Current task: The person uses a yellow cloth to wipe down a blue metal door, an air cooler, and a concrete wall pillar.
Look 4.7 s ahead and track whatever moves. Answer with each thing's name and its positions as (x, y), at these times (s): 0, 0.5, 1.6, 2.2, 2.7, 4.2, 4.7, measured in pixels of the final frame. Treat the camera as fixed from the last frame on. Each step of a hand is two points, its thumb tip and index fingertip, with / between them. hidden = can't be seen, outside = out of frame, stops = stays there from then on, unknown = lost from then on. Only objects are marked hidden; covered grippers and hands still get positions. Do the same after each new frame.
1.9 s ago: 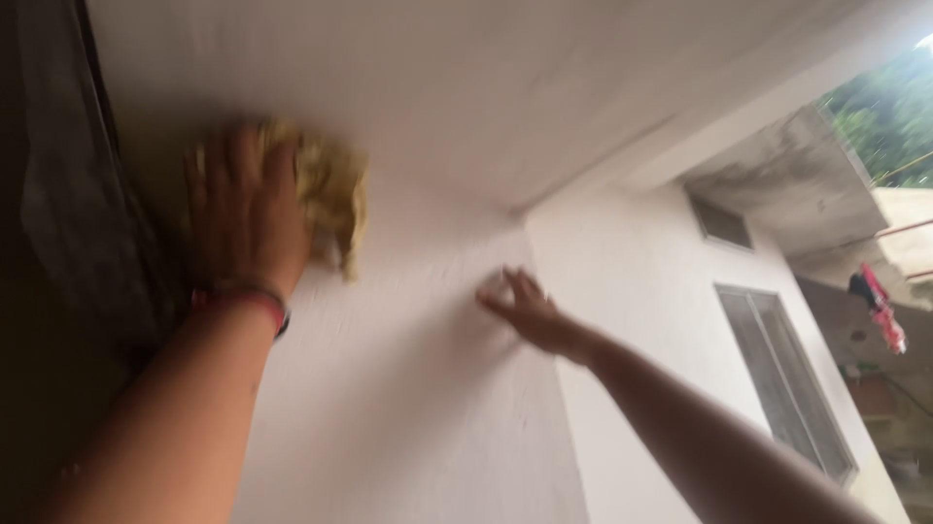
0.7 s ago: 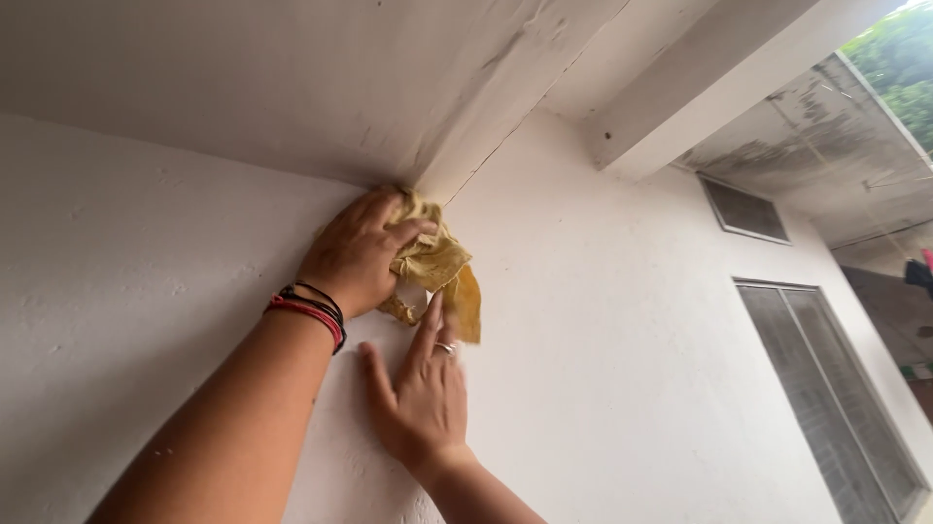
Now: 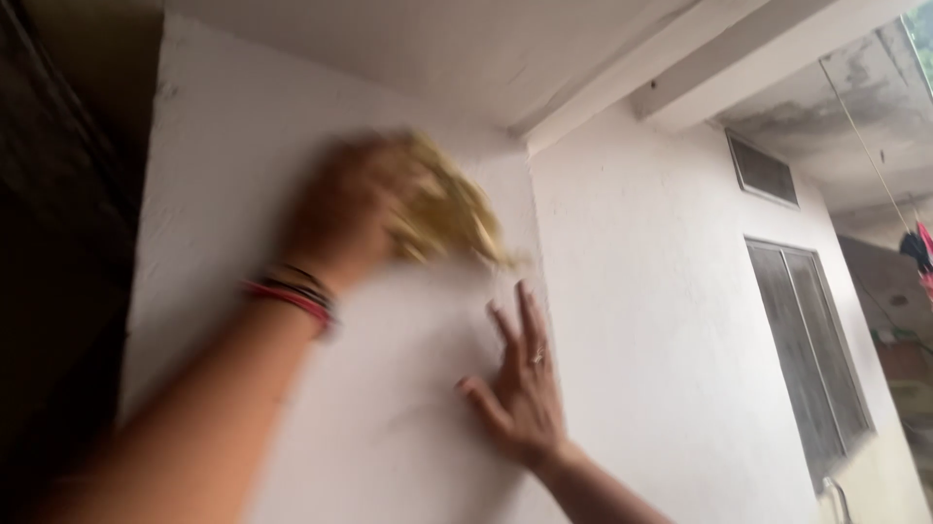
yellow cloth: (434, 207) (549, 365) outside (326, 376) outside outside outside
left hand: (417, 229)/(427, 173) (543, 384)/(553, 318) outside (312, 382)/(289, 327) outside outside outside
right hand: (475, 374)/(505, 301) (582, 373)/(604, 317) (583, 366)/(546, 380) (523, 411)/(546, 372) (546, 416)/(541, 377) outside outside/(523, 521)

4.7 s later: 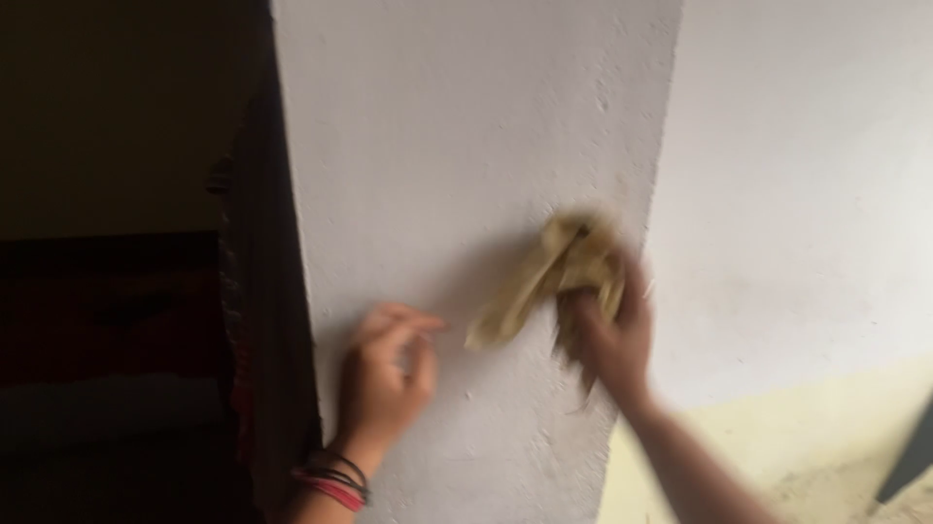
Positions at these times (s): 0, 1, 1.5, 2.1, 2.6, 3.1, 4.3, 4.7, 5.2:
yellow cloth: (566, 274) (405, 192) (374, 303) (390, 484) (582, 389) (619, 396) (466, 467) (562, 426) (587, 437)
left hand: (420, 335)/(436, 328) (310, 293)/(307, 245) (313, 314)/(308, 270) (336, 394)/(328, 368) (427, 397)/(387, 349) (417, 399)/(383, 353) (429, 408)/(416, 359) (421, 430)/(422, 380) (413, 438)/(410, 385)
right hand: (586, 294)/(606, 238) (409, 213)/(401, 164) (383, 308)/(352, 293) (401, 495)/(381, 487) (571, 396)/(595, 368) (607, 401)/(608, 374) (474, 499)/(457, 458) (544, 454)/(544, 423) (593, 468)/(580, 449)

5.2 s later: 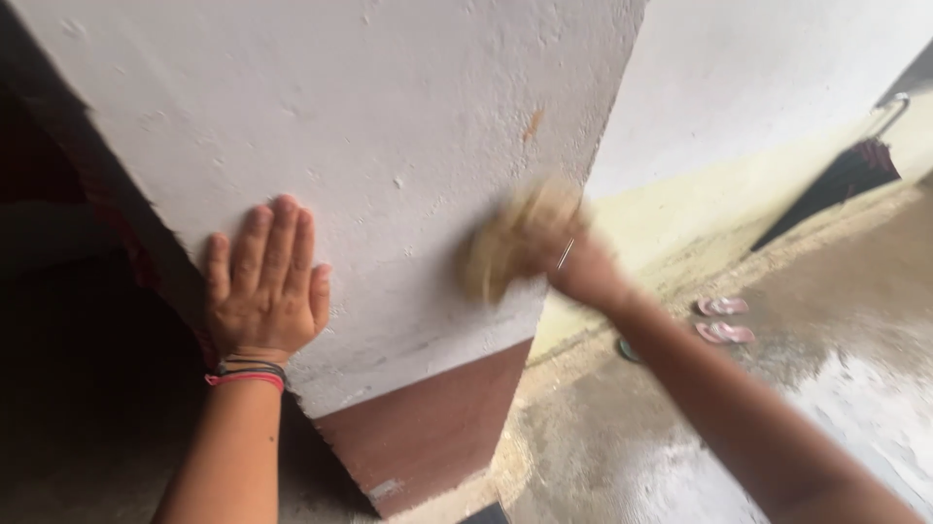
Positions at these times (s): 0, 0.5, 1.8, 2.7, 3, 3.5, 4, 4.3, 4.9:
yellow cloth: (518, 240) (512, 331) (399, 262) (273, 267) (346, 401) (533, 368) (641, 380) (635, 398) (584, 160)
left hand: (323, 266)/(306, 209) (329, 264)/(315, 209) (320, 268)/(307, 219) (218, 445)/(186, 400) (248, 480)/(267, 444) (422, 397)/(441, 382) (596, 352)/(587, 334) (665, 427)/(640, 333) (575, 204)/(585, 145)
right hand: (521, 269)/(509, 252) (512, 347)/(494, 325) (403, 286)/(385, 271) (316, 293)/(272, 283) (367, 434)/(338, 415) (560, 351)/(547, 344) (675, 376)/(630, 366) (656, 367)/(610, 360) (658, 344)/(630, 336)

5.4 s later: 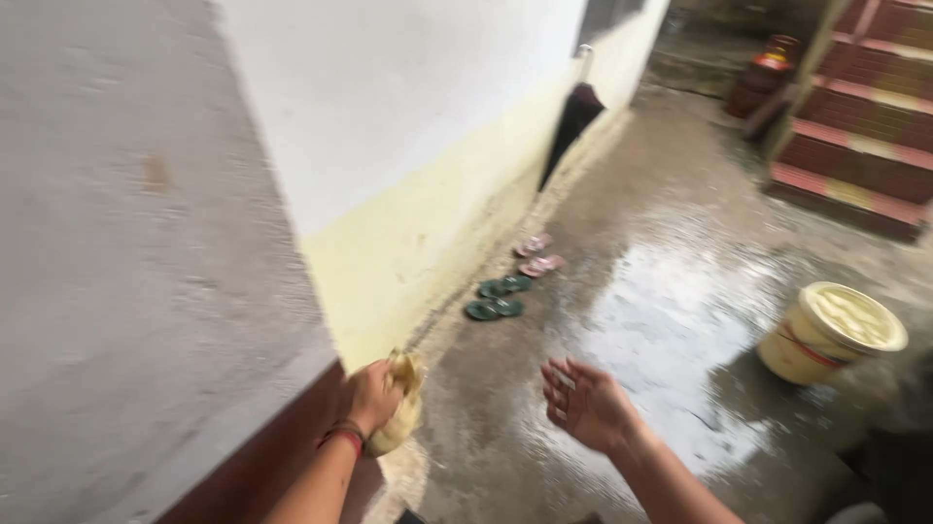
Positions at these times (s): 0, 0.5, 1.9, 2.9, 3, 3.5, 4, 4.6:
yellow cloth: (399, 400) (698, 379) hidden hidden hidden hidden hidden hidden
left hand: (397, 393)/(398, 377) (685, 346)/(713, 357) unknown
right hand: (569, 362)/(547, 365) (753, 384)/(765, 359) unknown

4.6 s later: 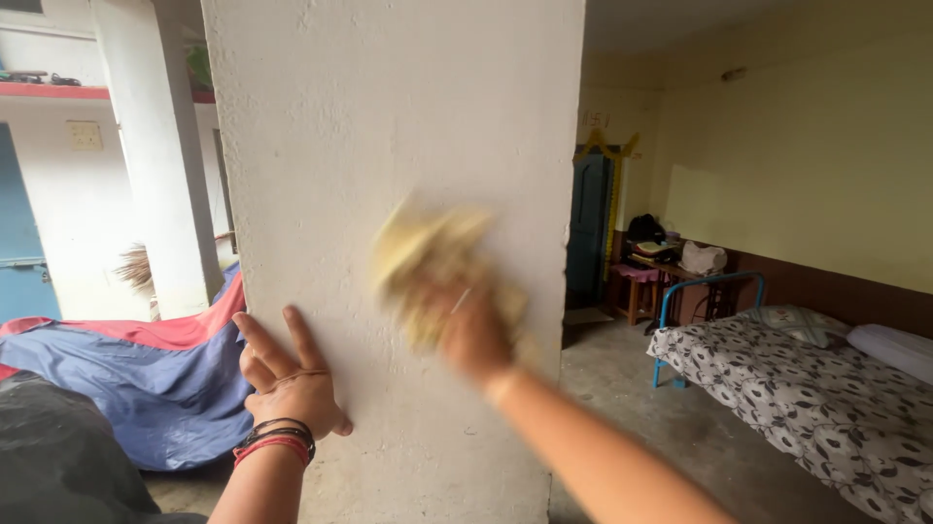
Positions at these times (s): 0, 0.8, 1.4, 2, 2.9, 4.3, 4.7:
yellow cloth: (434, 265) (606, 42) outside (359, 417) outside outside outside
left hand: (354, 432)/(282, 310) (280, 183)/(207, 159) (254, 191)/(211, 162) (240, 264)/(220, 231) outside outside outside
right hand: (442, 296)/(415, 275) (576, 58)/outside (349, 39)/outside (380, 419)/(335, 404) outside outside outside

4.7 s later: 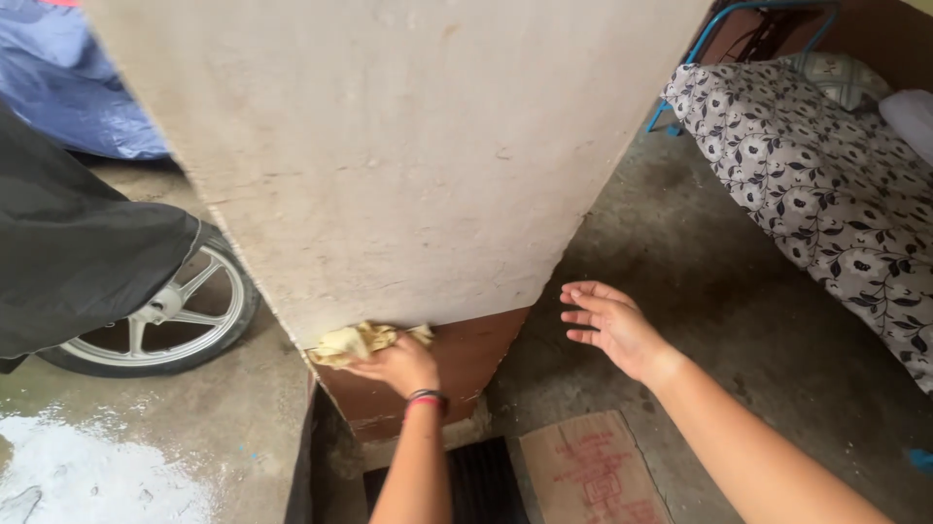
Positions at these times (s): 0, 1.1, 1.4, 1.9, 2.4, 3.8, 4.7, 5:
yellow cloth: (357, 344) (739, 152) (702, 91) (658, 30) outside outside outside outside
left hand: (395, 328)/(341, 339) (717, 121)/(708, 128) (687, 48)/(682, 49) outside outside outside outside outside
right hand: (579, 293)/(567, 290) (791, 143)/(773, 134) (751, 86)/(738, 85) (693, 6)/(678, 8) outside outside outside outside

